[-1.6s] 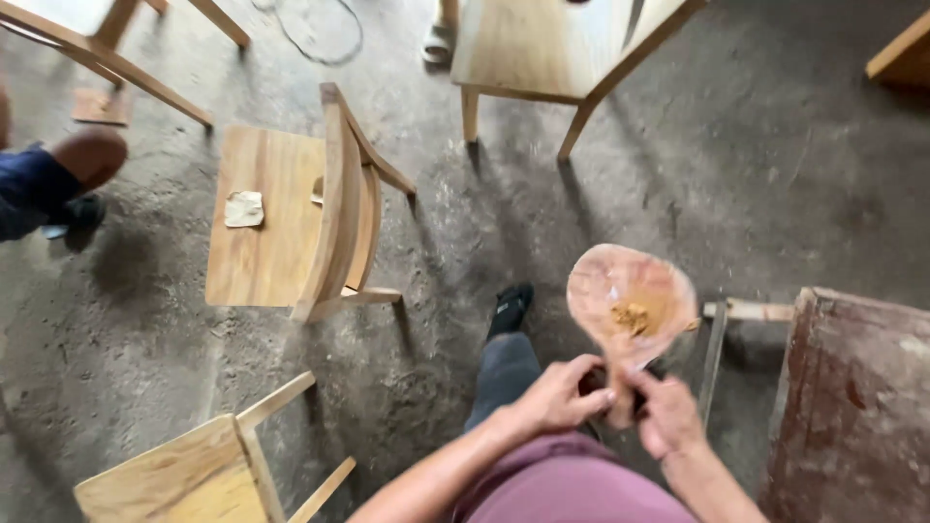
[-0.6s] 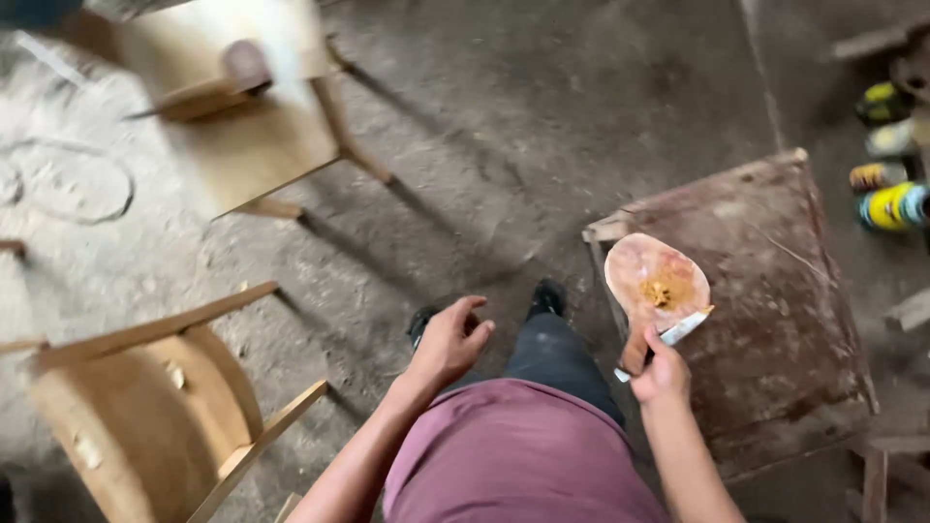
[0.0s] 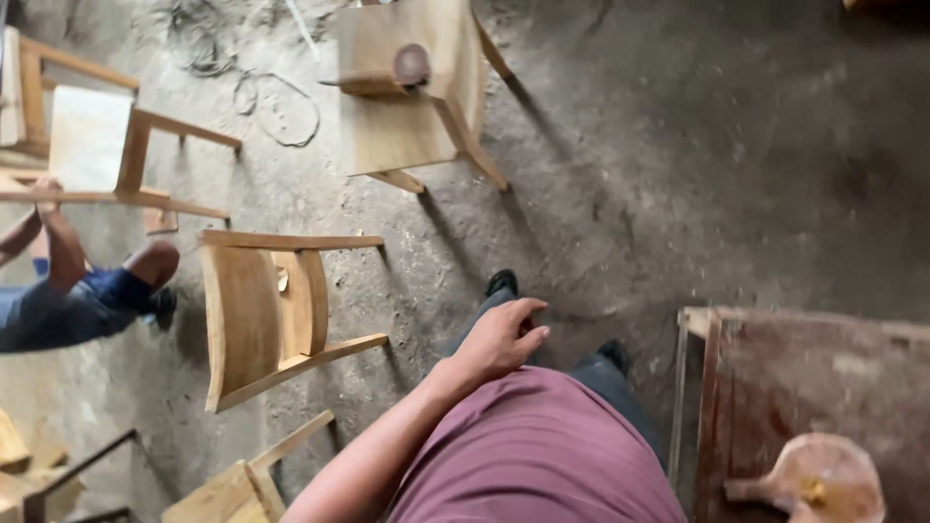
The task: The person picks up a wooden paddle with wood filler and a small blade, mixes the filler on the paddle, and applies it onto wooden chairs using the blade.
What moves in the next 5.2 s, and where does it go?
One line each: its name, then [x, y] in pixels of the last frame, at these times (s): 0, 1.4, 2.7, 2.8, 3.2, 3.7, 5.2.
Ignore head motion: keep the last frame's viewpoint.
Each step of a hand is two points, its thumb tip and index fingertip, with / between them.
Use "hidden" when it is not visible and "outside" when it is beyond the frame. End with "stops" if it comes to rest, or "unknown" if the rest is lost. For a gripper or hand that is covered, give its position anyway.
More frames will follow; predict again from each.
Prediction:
pale wooden chair: [414, 94] outside outside outside outside outside outside
left hand: [544, 333]/[541, 306] outside [396, 48]/[375, 66] [424, 96]/[414, 119] [476, 76]/[485, 84] [456, 27]/[462, 30] outside
right hand: [806, 367]/[807, 361] outside outside outside outside outside outside

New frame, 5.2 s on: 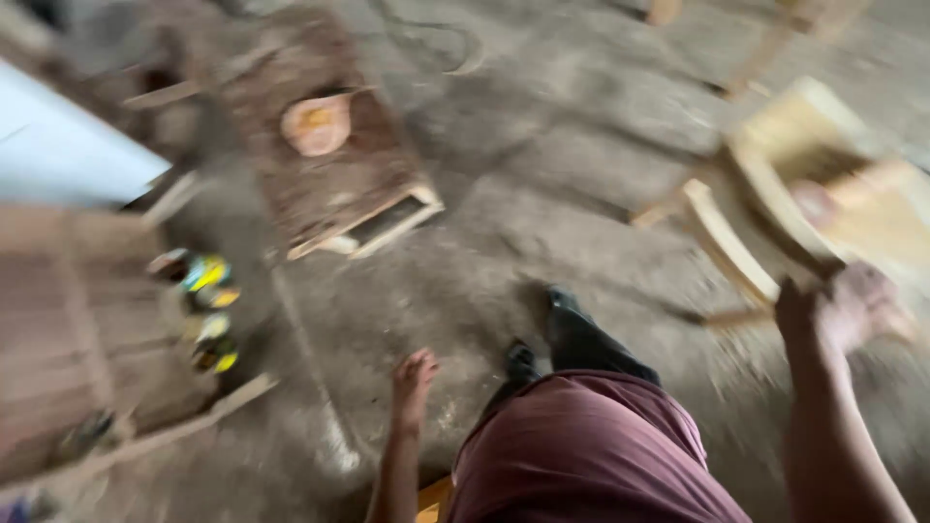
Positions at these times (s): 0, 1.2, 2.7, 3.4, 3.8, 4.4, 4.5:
wooden paddle with filler: [318, 125] [318, 125] [312, 189] [311, 206] [322, 173] [360, 135] [356, 138]
small metal blade: hidden [314, 109] [310, 174] [297, 161] [259, 178] [256, 159] [258, 159]
pale wooden chair: [799, 211] [540, 203] stops
left hand: [426, 352]/[429, 345] [349, 164]/[343, 166] [321, 182]/[320, 162] [308, 177]/[298, 170] [274, 170]/[267, 168] [295, 155]/[294, 150] [298, 160]/[293, 154]
right hand: [781, 280]/[842, 264] [464, 220]/[471, 199] [416, 293]/[427, 276] [394, 261]/[403, 244] [345, 223]/[353, 201] [327, 193]/[321, 169] [334, 195]/[326, 175]

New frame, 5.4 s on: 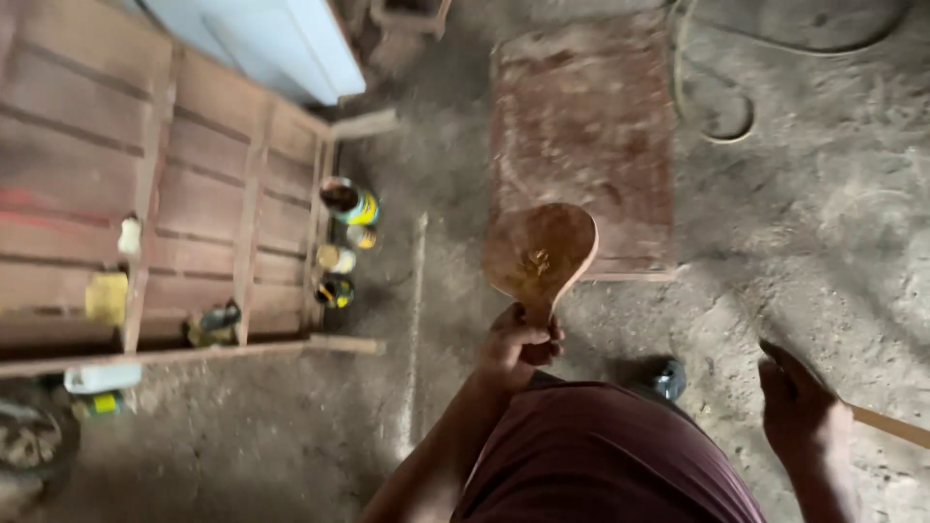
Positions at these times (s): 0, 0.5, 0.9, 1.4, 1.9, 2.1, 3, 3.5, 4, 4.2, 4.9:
wooden paddle with filler: [539, 257] [434, 259] [438, 261] [433, 258] [445, 252] [449, 247] [453, 249] [464, 252] [494, 252] [503, 242] [616, 237]
small metal blade: [571, 277] [489, 281] [468, 278] [458, 287] [485, 273] [497, 262] [473, 283] [489, 270] [501, 288] [516, 295] [734, 328]
left hand: [540, 329]/[546, 309] [441, 325]/[439, 318] [434, 333]/[438, 316] [438, 325]/[439, 310] [442, 324]/[446, 310] [443, 324]/[448, 307] [453, 325]/[455, 310] [466, 322]/[467, 311] [486, 328]/[483, 312] [493, 315]/[487, 295] [598, 311]/[595, 301]
right hand: [764, 367]/[769, 350] [515, 293]/[501, 277] [483, 290]/[474, 271] [480, 297]/[463, 280] [501, 280]/[489, 270] [532, 280]/[506, 267] [500, 311]/[473, 284] [526, 282]/[508, 262] [530, 309]/[509, 289] [539, 311]/[525, 291] [741, 348]/[748, 331]

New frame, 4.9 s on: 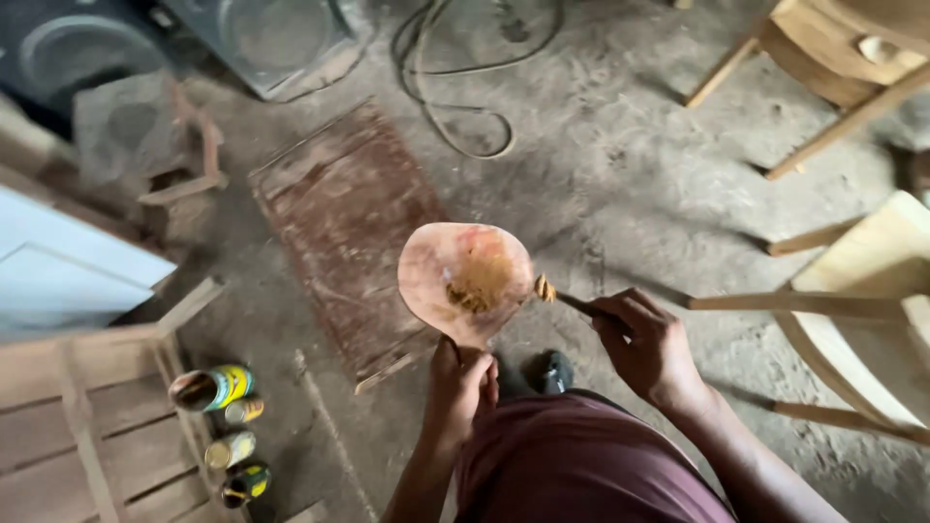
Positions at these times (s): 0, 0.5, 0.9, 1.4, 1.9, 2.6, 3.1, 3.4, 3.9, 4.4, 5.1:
wooden paddle with filler: [465, 285] [567, 172] [663, 66] [678, 60] [673, 78] [704, 80] stops
small metal blade: [584, 308] [714, 202] [766, 146] [761, 89] [725, 86] [757, 100] [758, 106] [759, 98] [769, 104] [750, 100] [758, 99]
left hand: [488, 353]/[482, 345] [569, 226]/[563, 226] [648, 108]/[644, 109] [666, 81]/[662, 82] [660, 90]/[658, 90] [680, 96]/[680, 99] [685, 94]/[689, 97] stops
right hand: [599, 320]/[594, 304] [712, 225]/[718, 209] [762, 159]/[766, 154] [758, 91]/[765, 91] [723, 85]/[735, 84] [749, 105]/[756, 100] [758, 109]/[761, 107] [753, 103]/[756, 101] [760, 110]/[768, 103] [747, 105]/[751, 99] [751, 104]/[752, 103]

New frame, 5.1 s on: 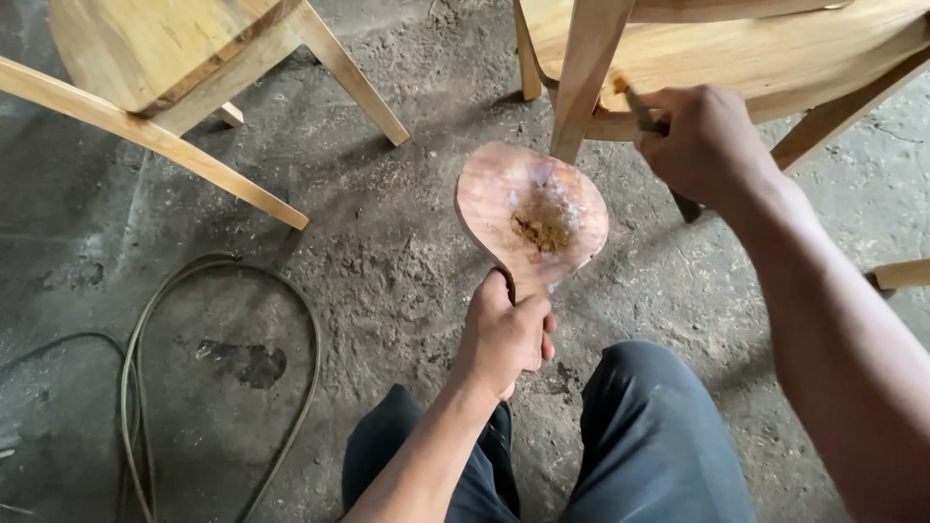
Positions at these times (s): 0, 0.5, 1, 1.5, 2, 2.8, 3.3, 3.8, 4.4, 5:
wooden paddle with filler: [532, 219] [538, 220] [533, 212] [522, 219] [520, 222] [508, 218] [512, 228] [499, 225] stops
small metal blade: [642, 113] [618, 113] [603, 116] [619, 105] [630, 115] [607, 131] [589, 131] [612, 114] [618, 123] [585, 135]
left hand: [544, 302]/[554, 282] [548, 299]/[554, 292] [543, 292]/[548, 289] [534, 300]/[547, 285] [532, 303]/[546, 286] [521, 305]/[536, 290] [524, 304]/[538, 285] [511, 308]/[523, 297] stops
right hand: [647, 136]/[638, 127] [657, 125]/[629, 123] [636, 141]/[608, 127] [633, 126]/[621, 101] [648, 130]/[615, 114] [609, 142]/[593, 128] [627, 149]/[597, 129] [637, 135]/[619, 113] [636, 145]/[622, 126] [589, 150]/[586, 131]

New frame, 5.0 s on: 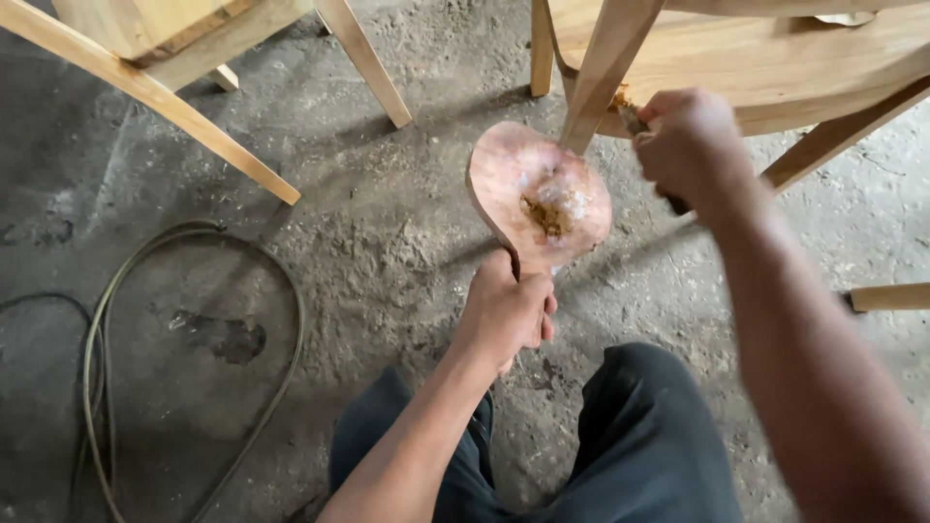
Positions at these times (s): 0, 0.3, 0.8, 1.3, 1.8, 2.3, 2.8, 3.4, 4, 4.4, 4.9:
wooden paddle with filler: [538, 200] [537, 198] [534, 201] [530, 207] [524, 209] [498, 186] [497, 188] [503, 195] [500, 200] [515, 200] [508, 207]
small metal blade: [636, 122] [680, 114] [667, 147] [572, 245] [566, 253] [581, 225] [601, 132] [614, 140] [619, 159] [605, 132] [619, 142]
left hand: [545, 280]/[552, 280] [537, 284]/[549, 275] [536, 283]/[547, 274] [531, 292]/[543, 268] [530, 291]/[537, 267] [510, 277]/[515, 253] [505, 271]/[509, 250] [507, 279]/[511, 258] [503, 283]/[510, 264] [514, 288]/[522, 264] [508, 289]/[516, 270]
right hand: [639, 138]/[637, 119] [681, 129]/[678, 98] [676, 159]/[660, 149] [591, 261]/[585, 235] [584, 268]/[581, 246] [595, 241]/[594, 221] [594, 160]/[605, 134] [618, 160]/[615, 155] [627, 183]/[627, 163] [600, 157]/[612, 134] [628, 178]/[630, 154]

